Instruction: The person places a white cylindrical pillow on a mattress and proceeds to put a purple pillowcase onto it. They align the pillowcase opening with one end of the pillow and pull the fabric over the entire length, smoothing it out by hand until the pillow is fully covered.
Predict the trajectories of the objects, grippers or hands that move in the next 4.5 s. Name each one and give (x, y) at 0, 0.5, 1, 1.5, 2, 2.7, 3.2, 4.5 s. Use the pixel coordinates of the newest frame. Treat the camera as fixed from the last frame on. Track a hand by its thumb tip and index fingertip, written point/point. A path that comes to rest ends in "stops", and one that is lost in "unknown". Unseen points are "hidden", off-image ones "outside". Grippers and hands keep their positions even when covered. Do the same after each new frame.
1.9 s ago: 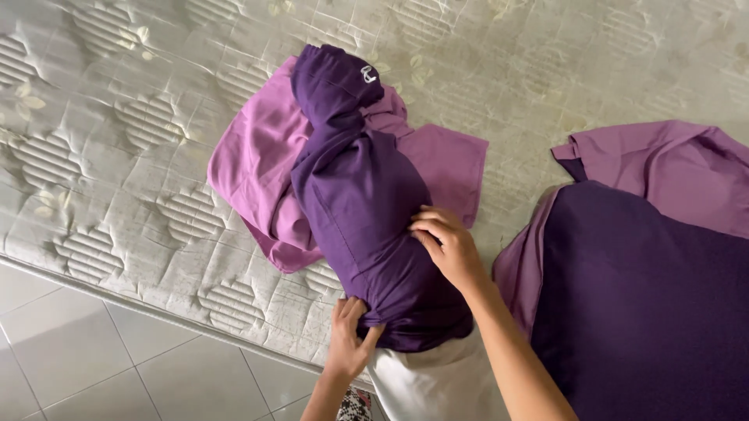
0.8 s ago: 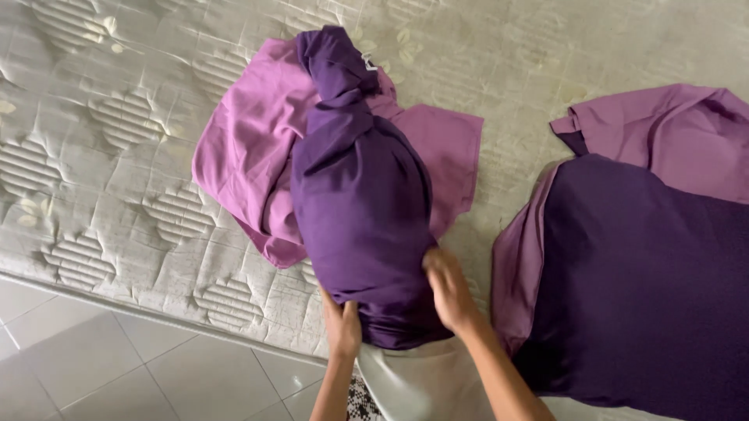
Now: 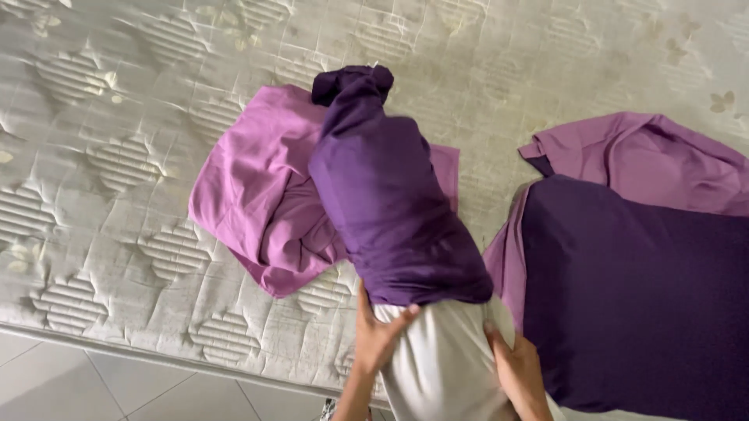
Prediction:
white cylindrical pillow: (439, 351) (429, 330) (428, 338) (399, 351) (415, 337) (430, 324) (397, 329) (417, 351)
dark purple bolster pillowcase: (386, 199) (339, 180) (335, 184) (335, 189) (325, 188) (362, 162) (307, 169) (337, 178)
left hand: (420, 308)/(358, 273) (405, 297)/(360, 267) (400, 310)/(371, 308) (344, 273)/(339, 255) (370, 283)/(362, 272) (390, 296)/(360, 267) (363, 305)/(286, 279) (383, 331)/(383, 332)
right hand: (489, 332)/(486, 343) (398, 363)/(405, 373) (413, 249)/(412, 243) (412, 297)/(416, 301) (400, 236)/(399, 232) (459, 290)/(459, 286) (359, 367)/(370, 371) (374, 265)/(362, 239)

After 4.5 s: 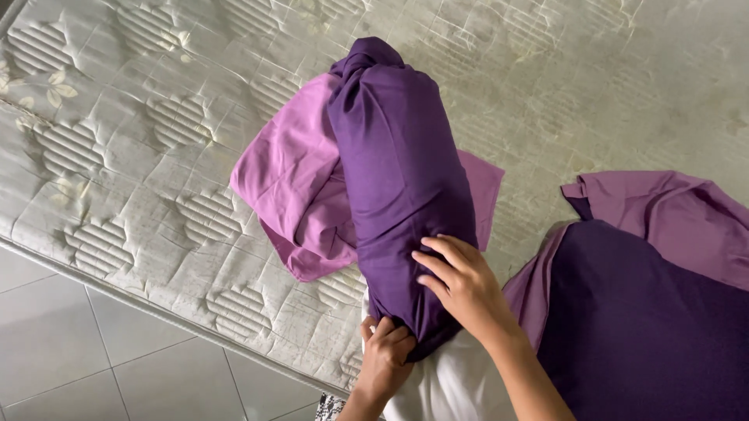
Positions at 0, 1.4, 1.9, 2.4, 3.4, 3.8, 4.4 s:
white cylindrical pillow: (451, 377) (434, 340) (407, 313) (370, 278) (379, 301) (383, 304) (391, 357)
dark purple bolster pillowcase: (400, 193) (345, 200) (334, 173) (410, 130) (419, 149) (423, 143) (416, 193)
left hand: (412, 350)/(412, 351) (378, 331)/(325, 301) (330, 335)/(332, 316) (324, 245)/(319, 220) (386, 261)/(369, 226) (389, 261)/(368, 220) (370, 332)/(370, 324)

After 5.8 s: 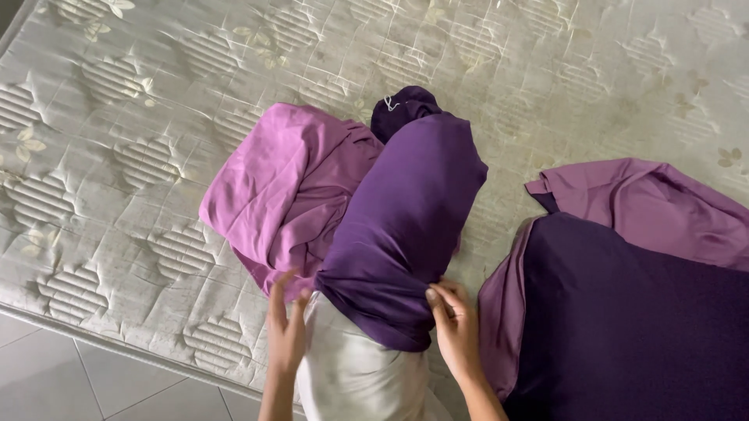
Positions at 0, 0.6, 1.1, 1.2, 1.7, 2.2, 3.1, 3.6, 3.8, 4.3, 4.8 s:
white cylindrical pillow: (360, 374) (449, 349) (422, 352) (419, 345) (411, 372) (426, 359) (348, 360) (345, 387) (341, 397) (365, 396) (351, 380)
dark purple bolster pillowcase: (404, 222) (359, 185) (340, 172) (338, 167) (364, 188) (368, 171) (432, 185) (431, 219) (431, 225) (435, 220) (452, 227)
left hand: (339, 317)/(325, 279) (422, 318)/(380, 294) (399, 299)/(347, 274) (388, 302)/(347, 273) (369, 312)/(363, 303) (381, 320)/(365, 326) (402, 349)/(379, 333) (368, 345)/(366, 334) (374, 398)/(372, 393) (373, 338)/(372, 321) (372, 287)/(365, 278)
right hand: (424, 298)/(422, 289) (492, 242)/(485, 235) (419, 277)/(426, 250) (418, 277)/(421, 253) (413, 309)/(414, 303) (421, 272)/(420, 265) (428, 293)/(435, 280) (419, 346)/(422, 340) (422, 277)/(435, 256) (436, 250)/(454, 228) (423, 306)/(423, 304)

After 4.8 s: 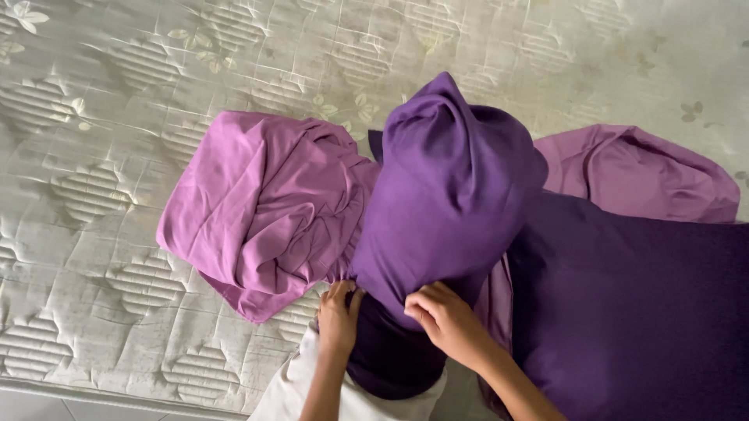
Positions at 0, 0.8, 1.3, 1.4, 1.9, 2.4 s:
white cylindrical pillow: (345, 395) (355, 396) (372, 386) (380, 380) (385, 365) (386, 361)
dark purple bolster pillowcase: (433, 222) (422, 226) (408, 217) (412, 207) (397, 173) (395, 166)
left hand: (358, 293)/(351, 284) (380, 341)/(355, 342) (342, 339)/(303, 318) (331, 335)/(299, 312) (363, 347)/(324, 311) (359, 287)/(354, 268)
right hand: (411, 310)/(411, 308) (398, 268)/(396, 259) (437, 327)/(437, 317) (427, 328)/(430, 326) (407, 285)/(402, 268) (407, 282)/(410, 272)

